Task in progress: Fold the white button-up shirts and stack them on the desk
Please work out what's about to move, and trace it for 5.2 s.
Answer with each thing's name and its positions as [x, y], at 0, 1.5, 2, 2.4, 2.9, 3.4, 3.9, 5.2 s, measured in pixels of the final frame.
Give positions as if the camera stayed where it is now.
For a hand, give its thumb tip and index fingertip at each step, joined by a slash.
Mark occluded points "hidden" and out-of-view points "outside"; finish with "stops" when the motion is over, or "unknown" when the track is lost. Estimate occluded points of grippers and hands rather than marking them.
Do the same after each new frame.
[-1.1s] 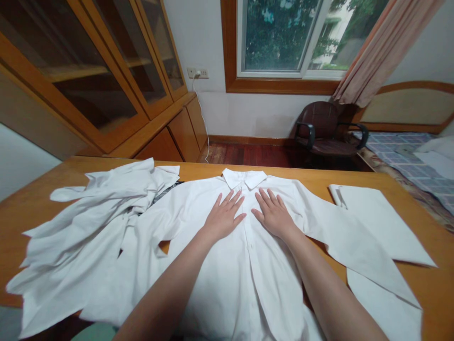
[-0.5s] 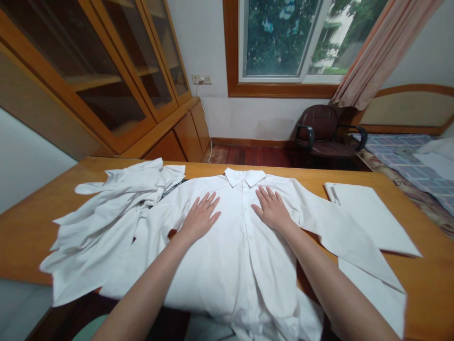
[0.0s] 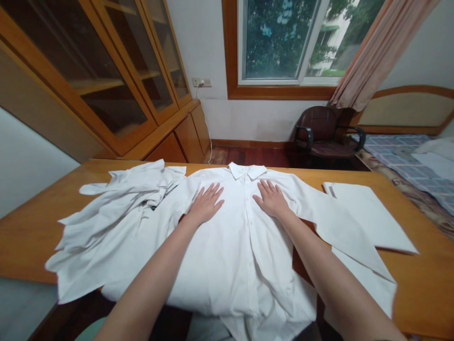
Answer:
right hand: [255, 196]/[258, 184] [271, 279]/[286, 276] [256, 236]/[250, 238] [255, 214]/[258, 199] [259, 210]/[259, 206] [245, 212]/[247, 209] [253, 210]/[252, 213] [255, 208]/[253, 211]

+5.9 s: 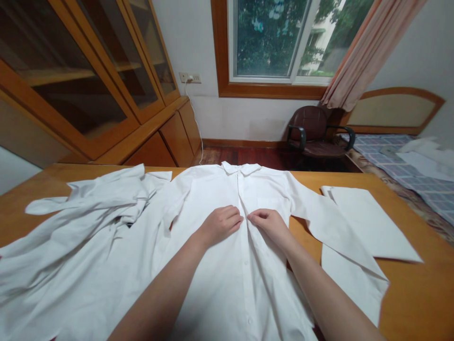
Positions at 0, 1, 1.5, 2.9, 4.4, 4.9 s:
right hand: [250, 217]/[248, 221] [250, 221]/[246, 222] [245, 220]/[246, 221] stops

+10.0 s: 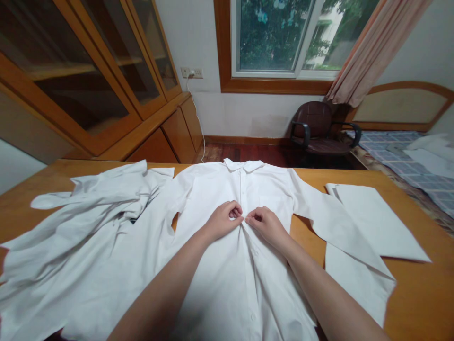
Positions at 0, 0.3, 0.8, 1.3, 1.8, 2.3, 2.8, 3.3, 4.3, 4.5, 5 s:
left hand: [240, 218]/[241, 216] [239, 218]/[241, 215] [240, 218]/[242, 215] [242, 217]/[245, 215] [244, 219]/[250, 219] [241, 219]/[249, 217] [242, 221]/[250, 221] [231, 212]/[241, 211] [230, 214]/[240, 214] [230, 213]/[240, 215] [231, 210]/[240, 211]
right hand: [247, 218]/[247, 222] [247, 219]/[247, 222] [247, 218]/[247, 221] [251, 215]/[249, 216] [254, 215]/[252, 217] [257, 212]/[257, 214] stops

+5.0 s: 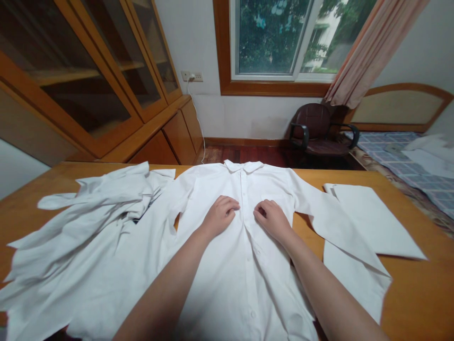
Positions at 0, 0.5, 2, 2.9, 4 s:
white button-up shirt: [242, 242] [241, 244] [237, 234] stops
left hand: [231, 210]/[240, 211] [230, 210]/[237, 205] [217, 207]/[221, 195] stops
right hand: [257, 212]/[256, 214] [257, 211]/[257, 213] [256, 206]/[255, 209] [297, 310]/[287, 292] [246, 246]/[253, 246]

